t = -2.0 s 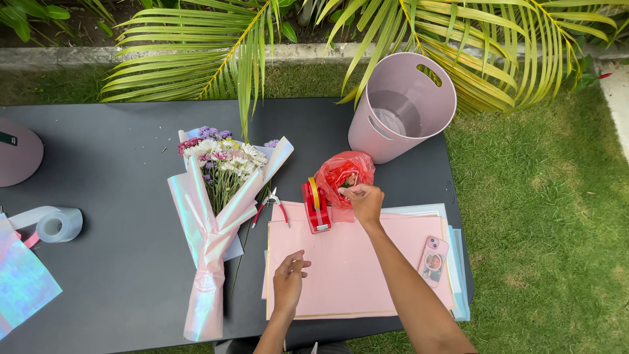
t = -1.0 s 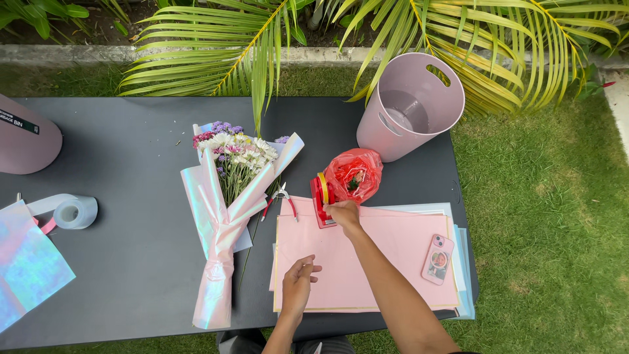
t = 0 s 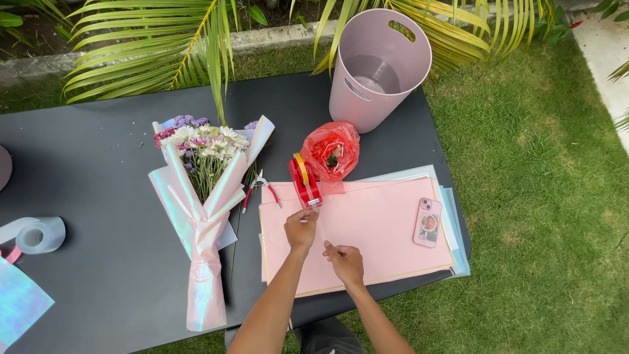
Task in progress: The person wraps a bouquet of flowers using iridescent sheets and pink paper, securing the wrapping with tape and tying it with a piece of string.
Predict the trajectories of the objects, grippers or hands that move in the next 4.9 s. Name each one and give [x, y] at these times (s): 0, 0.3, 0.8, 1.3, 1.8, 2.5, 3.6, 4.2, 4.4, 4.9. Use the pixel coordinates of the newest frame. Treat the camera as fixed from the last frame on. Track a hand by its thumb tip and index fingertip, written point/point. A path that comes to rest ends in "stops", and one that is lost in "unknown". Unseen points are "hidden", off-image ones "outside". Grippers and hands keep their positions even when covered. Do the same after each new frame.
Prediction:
strip of clear tape: [320, 228] [320, 228] [300, 250] [207, 288] [146, 280] [225, 248] [156, 247] [195, 250] [196, 251] [209, 249]
left hand: [316, 213]/[316, 213] [314, 211]/[315, 212] [286, 231]/[289, 229] [170, 269]/[172, 260] [137, 265]/[135, 261] [210, 251]/[191, 248] [224, 251]/[211, 247] [220, 252]/[199, 245] [226, 250]/[211, 243] [229, 252]/[215, 246]
right hand: [325, 244]/[324, 254] [324, 244]/[322, 255] [319, 269]/[319, 272] [235, 287]/[236, 273] [188, 286]/[193, 279] [224, 268]/[227, 275] [198, 249]/[199, 247] [213, 250]/[216, 248] [215, 250]/[219, 247] [230, 249]/[232, 247]

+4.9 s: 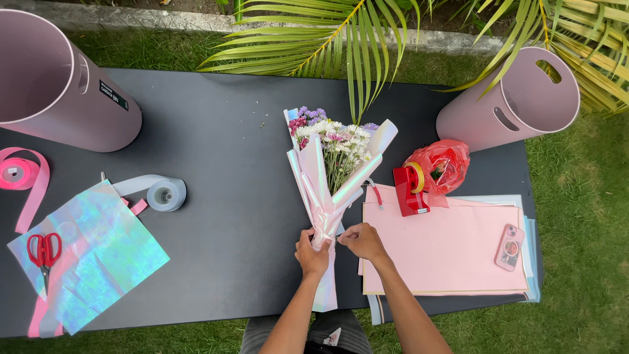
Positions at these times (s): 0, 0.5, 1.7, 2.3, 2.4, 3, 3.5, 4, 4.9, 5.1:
left hand: [330, 242]/[316, 233] [328, 240]/[312, 228] [328, 236]/[311, 221] [328, 236]/[312, 221] [328, 236]/[311, 221] [327, 235]/[310, 219] [328, 234]/[311, 215] [321, 214]/[306, 197] [312, 207]/[308, 198] [304, 224]/[312, 203]
right hand: [342, 240]/[341, 239] [334, 238]/[333, 233] [343, 234]/[346, 231] [335, 229]/[333, 227] [334, 229]/[332, 227] [331, 234]/[332, 227] [329, 231]/[331, 228] [323, 225]/[326, 224] [325, 227]/[328, 221] [330, 230]/[325, 221]

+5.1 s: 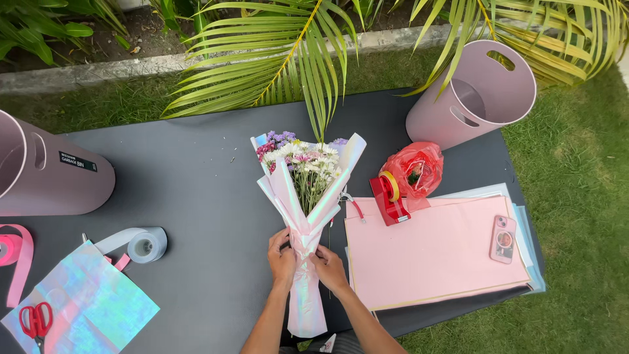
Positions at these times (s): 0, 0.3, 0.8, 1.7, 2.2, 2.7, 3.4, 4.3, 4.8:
strip of clear tape: hidden hidden hidden [403, 220] [404, 230] [309, 248] hidden hidden hidden
left hand: [286, 253]/[292, 229] [294, 261]/[291, 233] [310, 264]/[294, 234] [316, 263]/[300, 236] [316, 262]/[302, 240] [318, 265]/[302, 242] [318, 265]/[306, 244] stops
right hand: [311, 255]/[307, 245] [311, 256]/[305, 248] [319, 256]/[314, 245] [406, 215]/[406, 217] [405, 237]/[401, 235] [312, 247]/[307, 244] [303, 240]/[305, 229] [307, 238]/[313, 227] [309, 244]/[317, 229]

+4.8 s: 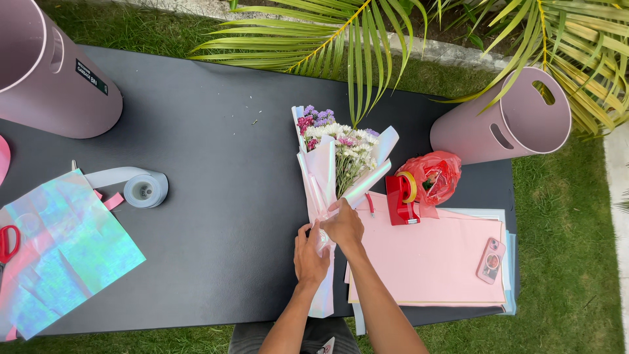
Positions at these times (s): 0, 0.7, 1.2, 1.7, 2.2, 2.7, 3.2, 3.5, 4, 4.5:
strip of clear tape: hidden hidden hidden [323, 228] [319, 233] [318, 235] [307, 234] [316, 239] [330, 236] hidden
left hand: [326, 250]/[318, 222] [330, 250]/[322, 227] [332, 250]/[324, 225] [333, 249]/[323, 232] [317, 231]/[320, 232] [314, 232]/[320, 233] [303, 225]/[307, 224] [309, 233]/[312, 232] [340, 255]/[325, 228] [342, 256]/[327, 233]
right hand: [321, 226]/[331, 213] [321, 222]/[326, 212] [320, 212]/[321, 201] [319, 235]/[322, 223] [323, 238]/[330, 225] [324, 232]/[329, 226] [305, 241]/[310, 227] [321, 245]/[321, 241] [333, 239]/[332, 235] [326, 237]/[329, 239]

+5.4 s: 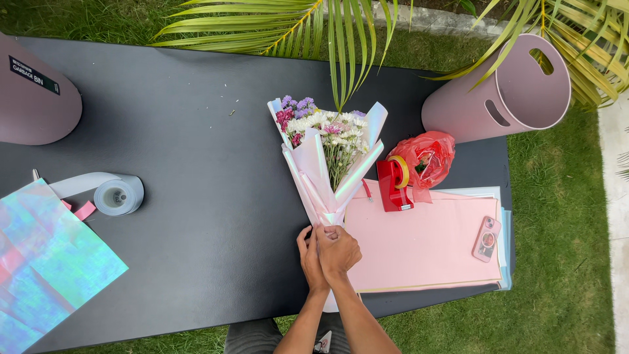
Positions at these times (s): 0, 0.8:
right hand: [321, 225]/[323, 233] [337, 234]/[342, 234]

